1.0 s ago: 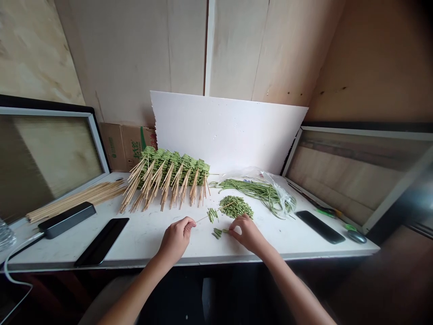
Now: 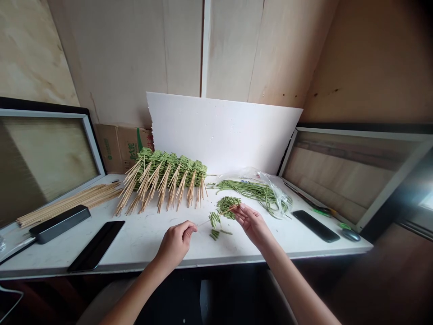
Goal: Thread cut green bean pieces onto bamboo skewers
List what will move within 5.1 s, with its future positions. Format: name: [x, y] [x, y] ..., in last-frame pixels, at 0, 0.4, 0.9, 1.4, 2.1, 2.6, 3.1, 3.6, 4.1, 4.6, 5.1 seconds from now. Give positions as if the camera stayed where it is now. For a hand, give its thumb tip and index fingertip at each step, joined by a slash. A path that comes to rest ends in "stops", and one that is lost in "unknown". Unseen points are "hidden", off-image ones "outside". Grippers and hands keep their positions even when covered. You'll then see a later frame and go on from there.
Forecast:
cut green bean piece: [234, 209] [235, 210] [232, 210] [222, 220] hidden hidden hidden hidden hidden hidden hidden
cut green bean piece: [227, 233] [227, 233] [227, 233] [227, 233] [224, 221] [233, 209] stops
right hand: [242, 206]/[237, 205] [240, 207]/[238, 207] [238, 208]/[236, 209] [224, 217]/[222, 220] [226, 221]/[226, 222] [240, 205]/[237, 209] [239, 206]/[236, 208] [240, 205]/[237, 207] [240, 206]/[237, 206] [240, 206]/[237, 206] [238, 208]/[237, 208]

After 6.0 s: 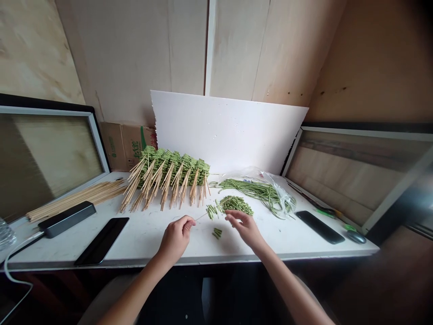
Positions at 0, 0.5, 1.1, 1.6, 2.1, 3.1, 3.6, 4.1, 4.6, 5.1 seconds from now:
cut green bean piece: [219, 230] [218, 232] [237, 207] [236, 207] [237, 208] [233, 210] hidden hidden hidden hidden
cut green bean piece: hidden hidden [217, 232] [217, 232] [217, 232] [217, 232] [217, 232] [218, 231] [235, 211] [236, 207]
right hand: [228, 216]/[224, 214] [220, 230]/[217, 230] [244, 205]/[240, 203] [243, 205]/[240, 204] [243, 205]/[240, 205] [237, 210]/[235, 209] [222, 222]/[220, 220] [220, 230]/[218, 232] [238, 208]/[235, 206] [242, 207]/[240, 205]

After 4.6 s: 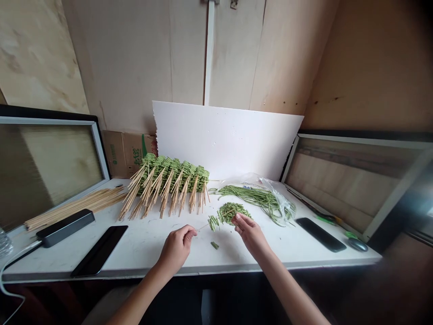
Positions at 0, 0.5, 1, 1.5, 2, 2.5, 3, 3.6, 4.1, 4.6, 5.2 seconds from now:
bamboo skewer with bean pieces: [207, 225] [209, 227] [209, 228] [209, 229] [211, 228] [214, 232] [202, 221] [197, 216] [204, 222] [207, 226] [207, 228]
cut green bean piece: hidden hidden hidden hidden hidden [211, 233] [211, 233] [214, 222] [228, 217] [230, 216] [232, 215]
left hand: [193, 230]/[196, 237] [194, 233]/[197, 240] [194, 234]/[197, 240] [192, 234]/[197, 240] [198, 233]/[199, 239] [200, 236]/[202, 244] [190, 227]/[191, 234] [186, 223]/[187, 230] [192, 228]/[192, 235] [194, 231]/[194, 238] [193, 232]/[194, 239]
right hand: [237, 216]/[234, 214] [241, 214]/[239, 212] [241, 214]/[238, 212] [239, 216]/[237, 215] [242, 213]/[239, 213] [231, 221]/[228, 221] [221, 229]/[217, 227] [217, 223]/[215, 223] [237, 214]/[233, 215] stops

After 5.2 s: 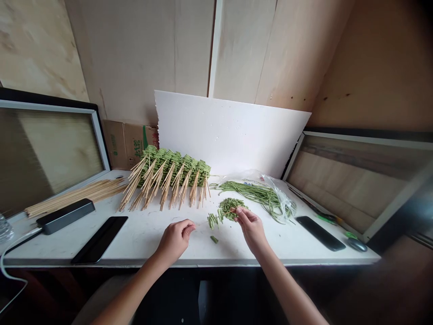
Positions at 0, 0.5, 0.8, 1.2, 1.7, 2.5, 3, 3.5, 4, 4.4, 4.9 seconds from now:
bamboo skewer with bean pieces: [207, 222] [211, 224] [207, 217] [202, 214] [205, 216] [207, 222] stops
cut green bean piece: [233, 210] [226, 217] [224, 212] hidden hidden hidden hidden hidden hidden hidden hidden
cut green bean piece: [215, 238] [215, 238] [215, 238] [216, 236] [232, 215] [232, 211] [231, 211] [227, 212] [228, 214] [229, 211] [235, 209]
right hand: [238, 210]/[235, 209] [230, 215]/[227, 215] [227, 215]/[226, 209] [216, 237]/[213, 240] [232, 214]/[230, 211] [239, 210]/[235, 210] [239, 210]/[235, 211] [237, 212]/[234, 212] [230, 214]/[228, 213] [235, 210]/[231, 209] [242, 208]/[238, 206]

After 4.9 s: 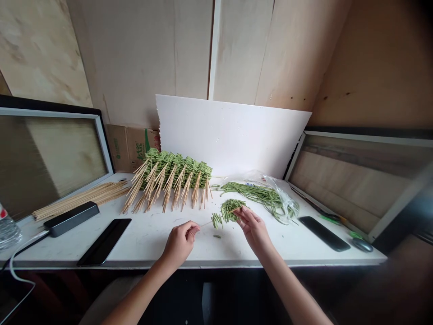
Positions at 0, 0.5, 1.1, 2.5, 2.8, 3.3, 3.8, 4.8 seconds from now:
bamboo skewer with bean pieces: [210, 222] [211, 222] [212, 223] [211, 226] [212, 224] [202, 214] [205, 216] [208, 222]
cut green bean piece: [237, 210] [238, 210] [239, 210] [235, 214] [231, 220] hidden hidden hidden
cut green bean piece: [217, 237] [217, 237] [217, 237] [217, 237] [217, 237] [218, 235] [229, 218] [236, 212]
left hand: [198, 226]/[199, 233] [199, 227]/[199, 234] [199, 227]/[199, 234] [195, 228]/[198, 234] [194, 226]/[198, 231] [187, 219]/[189, 224] [189, 220]/[190, 226] [193, 226]/[195, 232]
right hand: [244, 209]/[240, 207] [243, 210]/[240, 208] [245, 209]/[241, 208] [239, 216]/[237, 215] [232, 219]/[231, 221] [220, 231]/[219, 232] [229, 219]/[227, 216] [241, 212]/[239, 209]

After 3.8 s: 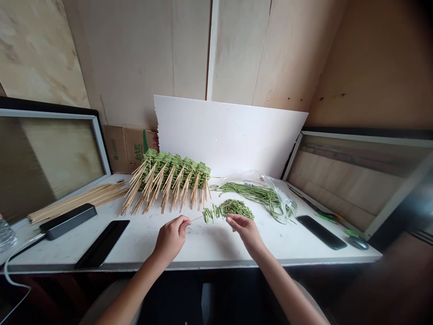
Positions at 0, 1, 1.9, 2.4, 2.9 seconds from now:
bamboo skewer with bean pieces: [203, 216] [207, 222] [209, 222] [211, 223] [189, 220]
cut green bean piece: [227, 218] [234, 212] [235, 211] [230, 217] hidden
left hand: [187, 221]/[189, 226] [191, 226]/[194, 232] [192, 226]/[195, 232] [195, 228]/[198, 233] [172, 222]/[175, 228]
right hand: [228, 219]/[226, 216] [239, 212]/[237, 209] [241, 210]/[237, 210] [233, 215]/[230, 216] [247, 205]/[245, 202]

